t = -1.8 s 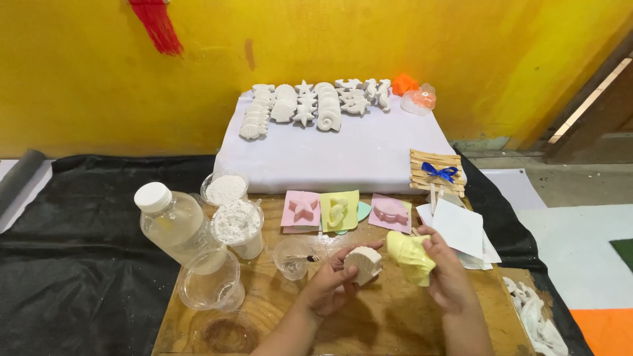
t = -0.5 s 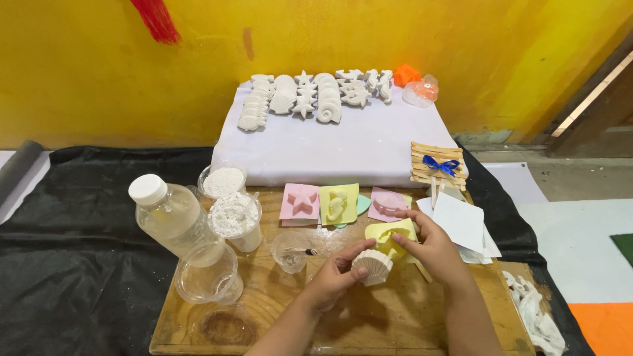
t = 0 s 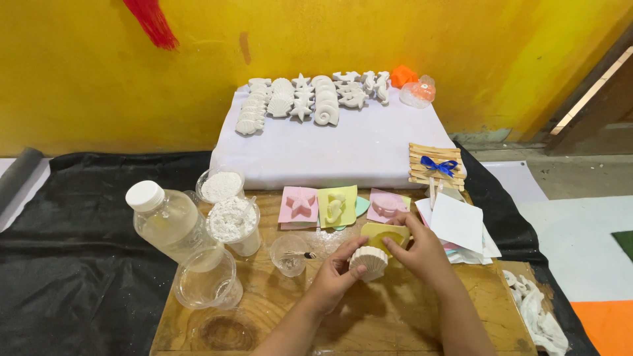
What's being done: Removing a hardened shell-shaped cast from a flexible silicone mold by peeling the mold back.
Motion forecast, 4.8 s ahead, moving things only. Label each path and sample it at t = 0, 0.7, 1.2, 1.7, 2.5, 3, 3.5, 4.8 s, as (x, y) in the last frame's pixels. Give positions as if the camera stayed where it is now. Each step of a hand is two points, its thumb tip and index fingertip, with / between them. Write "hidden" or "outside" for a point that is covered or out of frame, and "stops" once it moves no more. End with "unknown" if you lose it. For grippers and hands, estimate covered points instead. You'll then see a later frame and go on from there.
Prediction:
white plaster scallop shell cast: (368, 263) (356, 248) (363, 252) (376, 248) (370, 241) (356, 249) (359, 257) (353, 248)
yellow silicone shell mold: (385, 236) (384, 198) stops
left hand: (367, 268)/(369, 238) (356, 260)/(351, 230) (363, 267)/(333, 218) (369, 271)/(362, 234) (358, 255)/(367, 236) (356, 258)/(351, 238) (352, 263)/(358, 248) (337, 246)/(358, 237)
right hand: (384, 240)/(388, 230) (384, 205)/(391, 209) (366, 284)/(355, 226) (382, 265)/(363, 233) (365, 248)/(376, 227) (356, 267)/(374, 234) (361, 260)/(374, 238) (351, 262)/(358, 234)

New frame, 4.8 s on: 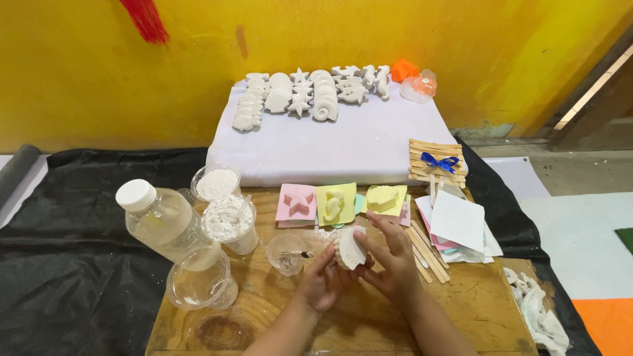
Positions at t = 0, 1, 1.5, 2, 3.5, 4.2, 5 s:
white plaster scallop shell cast: (351, 247) (352, 249) (357, 253) (359, 242) (342, 235) stops
left hand: (335, 245)/(357, 236) (331, 245)/(361, 238) (331, 240)/(364, 234) (364, 257)/(353, 226) (353, 249)/(336, 221) stops
right hand: (350, 262)/(357, 233) (349, 270)/(350, 252) (351, 269)/(374, 230) (352, 256)/(376, 229) (439, 273)/(443, 284) (412, 276)/(413, 260) (441, 279)/(434, 267)

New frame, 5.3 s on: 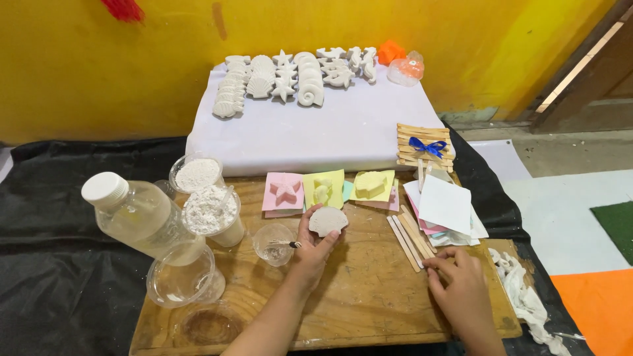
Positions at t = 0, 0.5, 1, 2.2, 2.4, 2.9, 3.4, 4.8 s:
wooden craft stick: (403, 244) (403, 244) (403, 244) (403, 244) (414, 243) (430, 248) (427, 284) (349, 231)
right hand: (430, 271)/(423, 266) (436, 251)/(440, 254) (437, 265)/(429, 259) (428, 279)/(428, 278) (423, 278)/(425, 283) (463, 242)/(453, 238) (443, 245)/(444, 255) (360, 240)/(353, 229)

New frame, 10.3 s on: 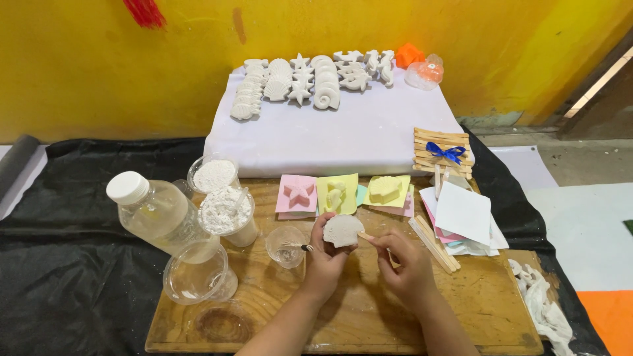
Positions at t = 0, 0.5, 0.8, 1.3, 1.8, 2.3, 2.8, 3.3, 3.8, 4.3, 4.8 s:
wooden craft stick: (369, 238) (369, 238) (368, 238) (362, 237) (376, 234) (376, 233) (376, 235) (380, 231) (377, 235) stops
right hand: (378, 248)/(370, 247) (378, 250)/(368, 248) (377, 250)/(366, 247) (373, 249)/(364, 245) (383, 244)/(377, 243) (385, 243)/(378, 241) (383, 244)/(375, 241) (392, 242)/(382, 237) (386, 244)/(377, 236) stops

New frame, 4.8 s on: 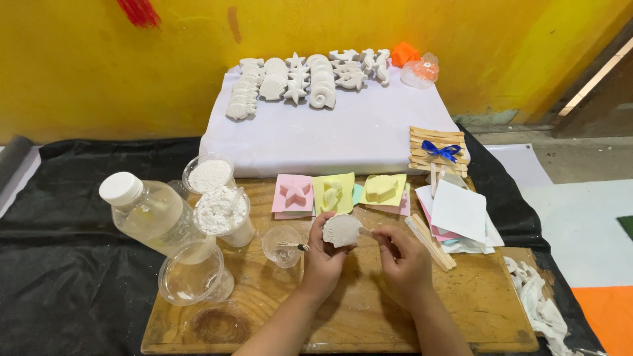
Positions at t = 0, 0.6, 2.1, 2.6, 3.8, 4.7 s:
right hand: (380, 242)/(371, 235) (383, 244)/(373, 236) (377, 241)/(368, 234) (372, 243)/(359, 233) (374, 242)/(369, 238) (373, 241)/(376, 251)

